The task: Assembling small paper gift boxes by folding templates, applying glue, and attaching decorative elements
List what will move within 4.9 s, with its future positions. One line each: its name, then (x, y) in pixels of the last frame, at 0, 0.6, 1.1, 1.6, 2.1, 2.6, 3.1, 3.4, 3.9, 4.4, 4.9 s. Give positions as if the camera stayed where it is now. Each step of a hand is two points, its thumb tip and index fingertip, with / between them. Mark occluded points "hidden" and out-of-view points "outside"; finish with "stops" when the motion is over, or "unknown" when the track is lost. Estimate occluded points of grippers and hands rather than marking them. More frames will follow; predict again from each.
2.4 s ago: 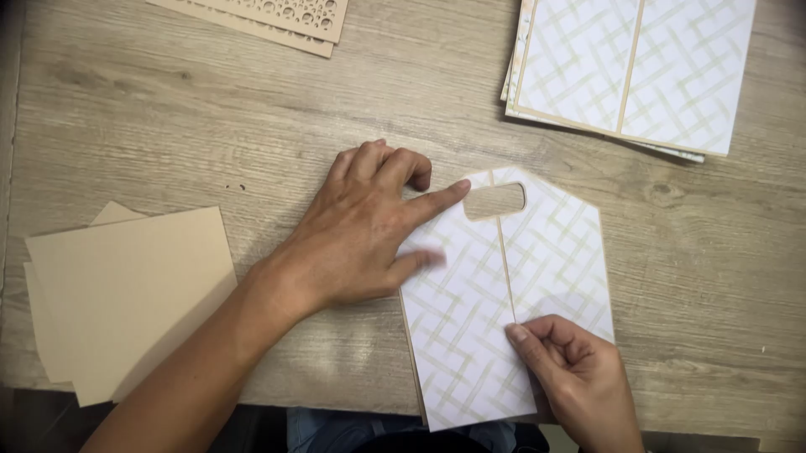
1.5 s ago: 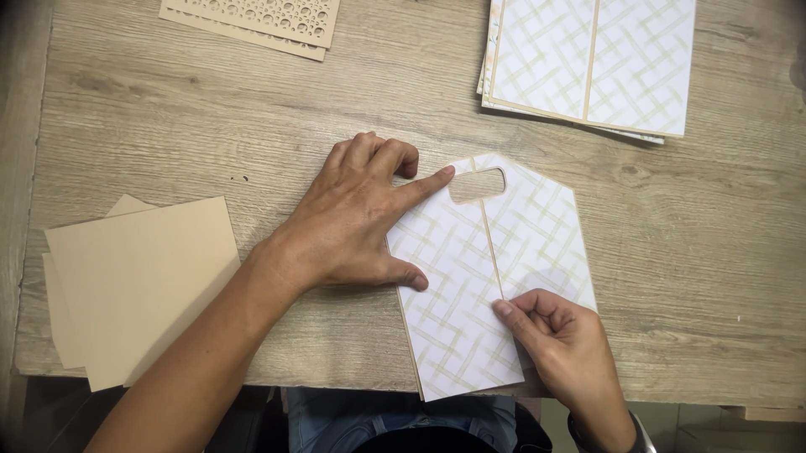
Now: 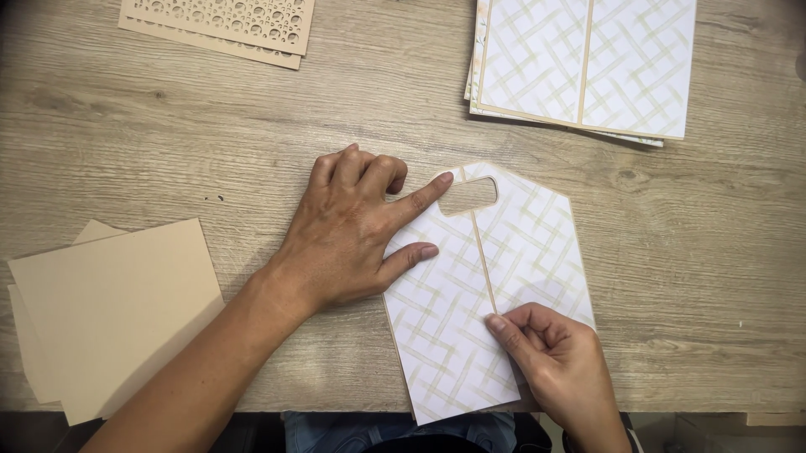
white patterned bag-shaped panel with handle slot: (486, 292) (485, 270) (484, 269) (487, 273) (483, 281) (482, 270) (475, 273) stops
left hand: (433, 254)/(447, 178) (434, 263)/(447, 176) (435, 304)/(448, 179) (435, 299)/(448, 167) (430, 346)/(411, 262) (424, 371)/(413, 241) (423, 339)/(415, 248) (419, 333)/(416, 248) (420, 333)/(415, 248) (442, 370)/(429, 229) (406, 360)/(429, 216)
right hand: (492, 322)/(495, 346) (486, 327)/(499, 342) (481, 326)/(500, 346) (480, 347)/(514, 321) (485, 352)/(485, 276) (490, 361)/(490, 224) (472, 325)/(476, 215) (439, 298)/(440, 169) (485, 256)/(525, 117) (481, 435)/(458, 317) outside/(454, 371)

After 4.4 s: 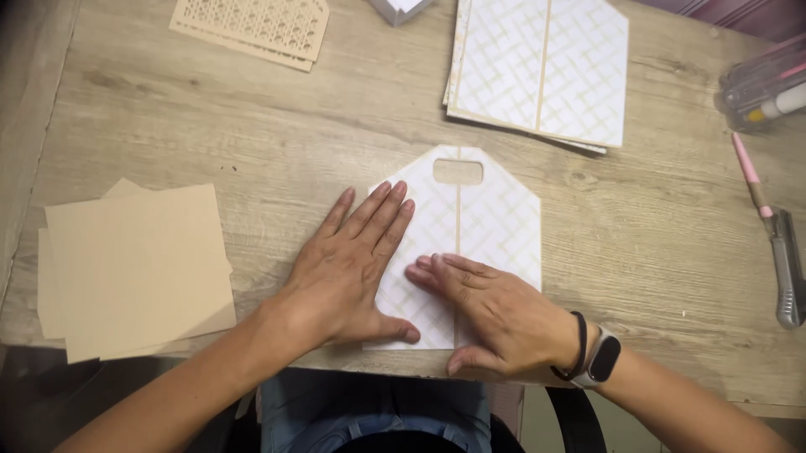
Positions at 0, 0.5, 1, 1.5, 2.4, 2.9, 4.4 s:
left hand: (419, 340)/(411, 202) (386, 334)/(412, 196) (395, 413)/(392, 357) (379, 376)/(396, 360) (404, 369)/(422, 354) (397, 373)/(429, 358) (355, 295)/(324, 222)
right hand: (447, 370)/(430, 262) (437, 414)/(426, 313) (425, 446)/(434, 328) (408, 383)/(376, 275) (386, 266)/(401, 156) (463, 209)/(492, 134) (547, 300)/(573, 253)

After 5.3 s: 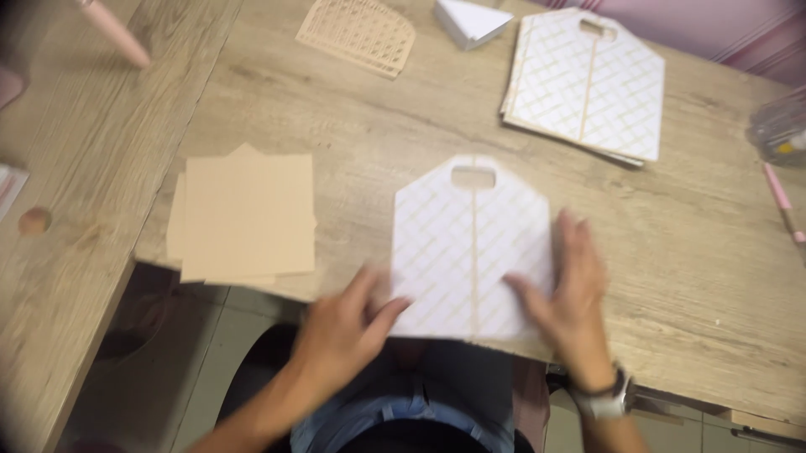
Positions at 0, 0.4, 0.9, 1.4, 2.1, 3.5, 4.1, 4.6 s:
white patterned bag-shaped panel with handle slot: (472, 252) (482, 246) (611, 125) (610, 79) (585, 88) stops
tan square cardstock sheet: (248, 215) (248, 215) (248, 215) (248, 215) (248, 215) (234, 86) (228, 89) (228, 89)
tan die-cut box template: (176, 220) (176, 220) (176, 220) (176, 220) (176, 220) (326, 234) (443, 231) (451, 217)
small tan circle with heart cutout: hidden hidden hidden hidden hidden (305, 211) (424, 197) (401, 155)
tiny tan paper heart: hidden hidden hidden hidden hidden (305, 211) (424, 197) (417, 179)
left hand: (406, 306)/(384, 295) (407, 307)/(380, 266) (529, 205)/(574, 135) (534, 121)/(516, 55) (298, 216)/(244, 167) (216, 117)/(178, 65) (435, 219)/(424, 171) (417, 167)/(402, 145)
right hand: (508, 278)/(567, 212) (551, 272)/(613, 219) (578, 184)/(623, 130) (675, 117)/(743, 80) (669, 81)/(686, 94) (379, 289)/(359, 241) (464, 292)/(457, 255) (483, 305)/(479, 262)

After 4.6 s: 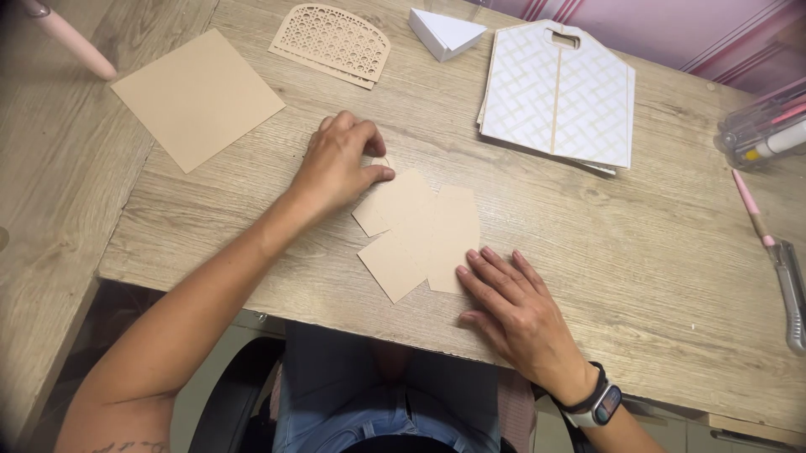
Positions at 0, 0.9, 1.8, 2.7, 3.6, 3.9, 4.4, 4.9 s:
small tan circle with heart cutout: (378, 165) (345, 150) (353, 151) (525, 201) (490, 246) (487, 244) (486, 261) (451, 222)
gold foil disc: outside outside (8, 241) (488, 247) (452, 246) stops
tiny tan paper heart: (390, 186) (366, 140) stops
left hand: (395, 176)/(380, 154) (338, 135)/(350, 119) (27, 241)/outside (488, 260)/(487, 246) (448, 252)/(449, 226) (442, 255)/(445, 230) (461, 238)/(467, 232) (434, 230)/(444, 201)
right hand: (463, 315)/(458, 271) (478, 284)/(480, 254) (355, 154)/(364, 140) (529, 191)/(526, 191) (497, 253)/(510, 236) (487, 258)/(491, 230) (483, 258)/(486, 258) (455, 229)/(460, 206)

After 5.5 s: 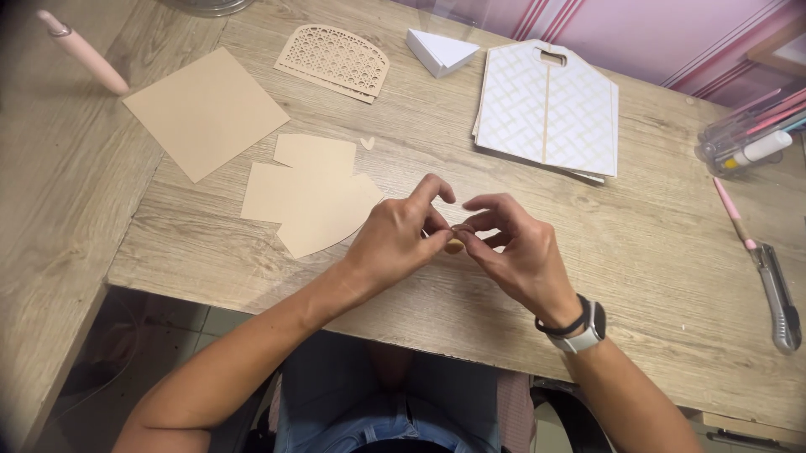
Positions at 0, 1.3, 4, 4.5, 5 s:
small tan circle with heart cutout: (461, 232) (470, 242) hidden (494, 233) (494, 233)
large roll of double-sided tape: hidden hidden hidden outside (534, 61)
left hand: (445, 239)/(452, 204) (403, 303)/(402, 281) outside outside (477, 213)/(411, 42)

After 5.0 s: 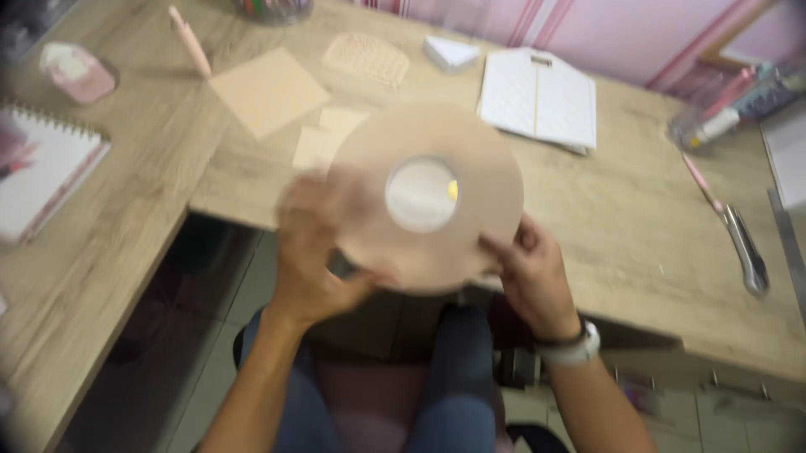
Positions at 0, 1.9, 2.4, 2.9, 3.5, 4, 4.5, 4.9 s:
large roll of double-sided tape: (424, 196) hidden (332, 395) (338, 415) (344, 439) (133, 370) (138, 353) (138, 353)
red-handled scissors: hidden (208, 48) (330, 203) (481, 393) (424, 436) (457, 359) (474, 351) (455, 393)
right hand: (484, 234)/(490, 215) (216, 32)/(205, 16) (421, 71)/(452, 108) (492, 450)/(496, 415) outside (470, 417)/(463, 399) (470, 413)/(470, 396) outside/(471, 437)

